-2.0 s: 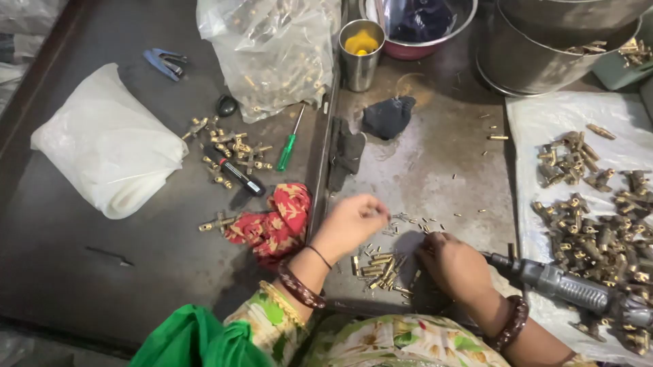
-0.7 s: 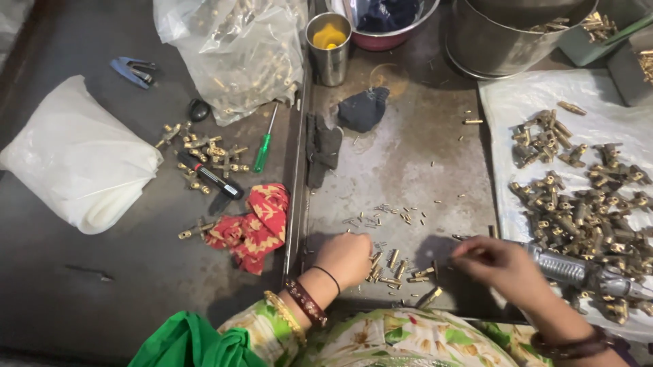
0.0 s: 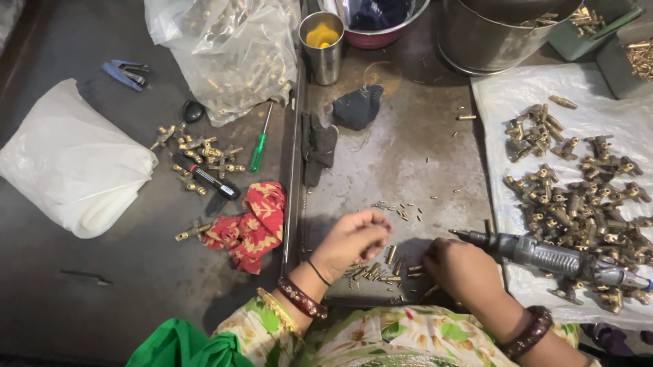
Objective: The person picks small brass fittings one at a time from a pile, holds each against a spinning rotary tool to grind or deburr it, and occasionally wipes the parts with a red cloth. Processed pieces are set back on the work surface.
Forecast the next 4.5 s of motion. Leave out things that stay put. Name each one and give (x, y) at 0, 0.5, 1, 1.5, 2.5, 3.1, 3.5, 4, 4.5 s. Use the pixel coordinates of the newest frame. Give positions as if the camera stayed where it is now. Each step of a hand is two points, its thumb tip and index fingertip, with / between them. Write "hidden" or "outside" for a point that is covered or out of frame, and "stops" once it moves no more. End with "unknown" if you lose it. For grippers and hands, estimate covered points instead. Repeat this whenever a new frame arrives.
left hand: (383, 231)/(387, 234) (377, 259)/(369, 257) (364, 241)/(363, 240) (359, 270)/(356, 264) (355, 210)/(362, 233) (351, 266)/(351, 258) (375, 246)/(378, 258) (362, 267)/(361, 264) (394, 250)/(388, 252)
right hand: (426, 258)/(436, 255) (462, 251)/(459, 246) (420, 283)/(427, 267) (433, 271)/(430, 267) (402, 256)/(395, 249) (480, 220)/(469, 225) (458, 219)/(467, 217) (414, 273)/(408, 262) (431, 263)/(429, 262)

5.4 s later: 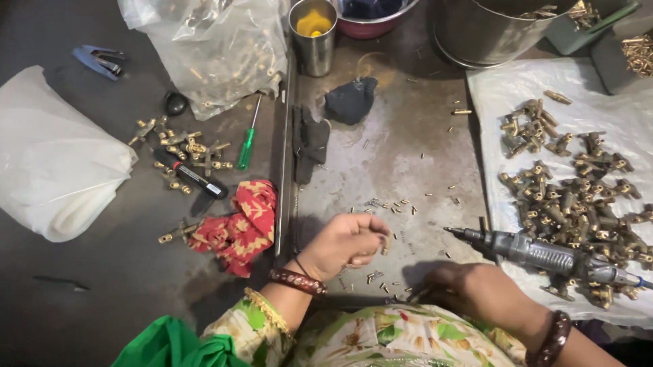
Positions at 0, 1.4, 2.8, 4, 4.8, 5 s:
bunch of short brass rods: (380, 245) (373, 220) hidden hidden hidden hidden
left hand: (376, 239)/(385, 240) (379, 198)/(390, 208) (336, 239)/(332, 211) (372, 165)/(347, 138) (355, 221)/(350, 193) (345, 202)/(342, 182)
right hand: (431, 297)/(423, 283) (534, 147)/(528, 148) unknown

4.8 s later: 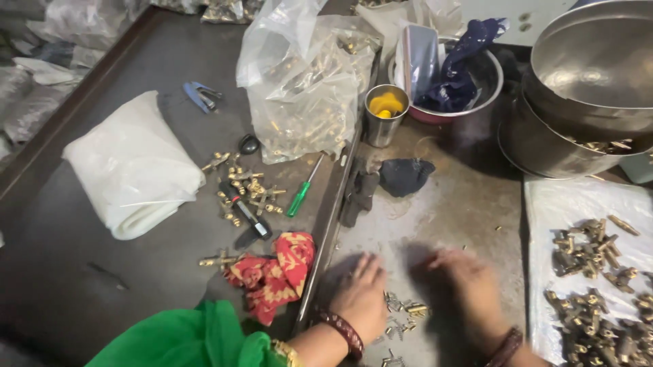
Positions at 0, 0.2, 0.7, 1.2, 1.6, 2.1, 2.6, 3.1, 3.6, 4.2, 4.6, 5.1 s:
bunch of tiny brass pins and springs: (402, 314) (402, 314) (402, 314) (402, 314) (391, 356) outside outside outside outside (412, 360) (405, 355) hidden
left hand: (381, 296)/(383, 265) (375, 273)/(377, 252) (362, 326)/(364, 311) (359, 343)/(359, 324) (373, 352)/(377, 342) outside/(375, 354) (391, 358)/(392, 338) (387, 366)/(389, 354) (390, 366)/(387, 349) (409, 366)/(405, 359) (406, 313)/(417, 327) outside
right hand: (449, 258)/(438, 261) (523, 218)/(510, 216) (453, 300)/(450, 296) (414, 327)/(413, 314) (409, 353)/(394, 333) outside (436, 358)/(432, 347) outside/(415, 351) outside/(407, 352) outside/(418, 350) outside/(416, 343) outside

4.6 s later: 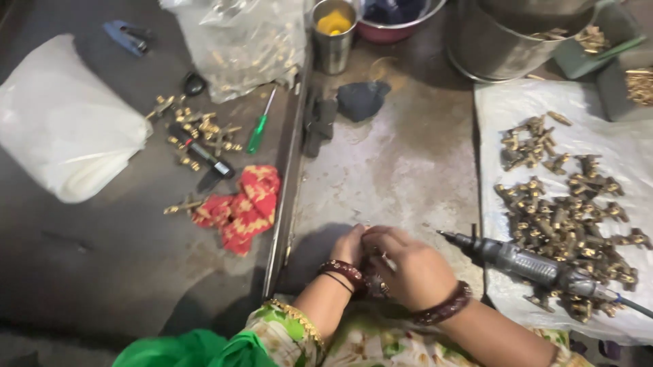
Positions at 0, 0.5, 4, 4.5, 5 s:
bunch of tiny brass pins and springs: (367, 257) hidden (381, 279) stops
left hand: (366, 225)/(376, 235) outside unknown
right hand: (380, 262)/(374, 239) (510, 283)/(515, 268) unknown

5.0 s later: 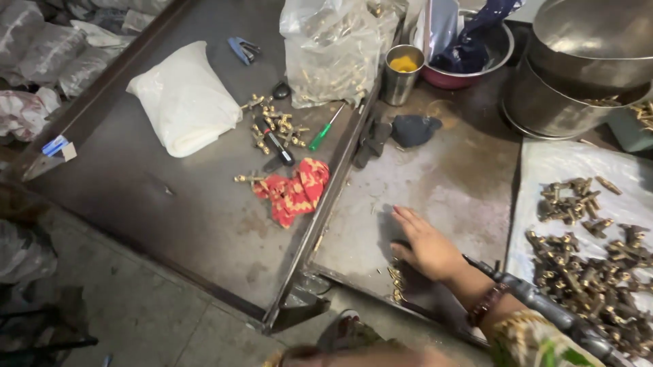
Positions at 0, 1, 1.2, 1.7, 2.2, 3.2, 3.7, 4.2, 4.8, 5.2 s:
bunch of tiny brass pins and springs: (396, 283) hidden hidden (392, 249) (378, 233) (383, 252) (386, 259) (382, 249) (392, 263) (389, 261)
left hand: (409, 308)/(412, 292) (383, 279)/(388, 270) (386, 272)/(392, 264) (393, 232)/(399, 248) (381, 215)/(383, 227) (386, 236)/(389, 246) (388, 241)/(394, 251) (384, 233)/(386, 246) (395, 247)/(400, 259) (392, 245)/(396, 258)
right hand: (394, 247)/(396, 211) (391, 285)/(391, 256) (393, 273)/(395, 259) (392, 255)/(396, 247) (380, 287)/(374, 267) (411, 258)/(410, 244) (411, 275)/(410, 264) (401, 224)/(398, 214) (403, 283)/(408, 275) (419, 259)/(421, 249)

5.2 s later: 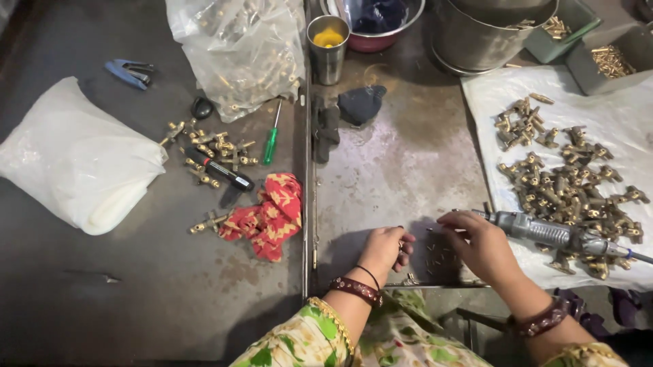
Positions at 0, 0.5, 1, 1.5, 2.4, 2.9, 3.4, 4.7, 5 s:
bunch of tiny brass pins and springs: (401, 247) (404, 247) (407, 240) (404, 233) (379, 212) (374, 213) (369, 214) (389, 225) hidden
left hand: (402, 231)/(412, 242) (406, 231)/(413, 239) (408, 225)/(415, 237) (402, 216)/(412, 227) (380, 204)/(387, 200) (373, 203)/(380, 199) (360, 199)/(375, 203) (389, 212)/(399, 223) (417, 231)/(420, 245)
right hand: (442, 236)/(438, 225) (444, 263)/(438, 254) (439, 179)/(436, 168) (435, 216)/(430, 204) (430, 206)/(426, 200) (396, 197)/(398, 193) (396, 220)/(392, 213) (443, 227)/(439, 214) (462, 240)/(469, 236)

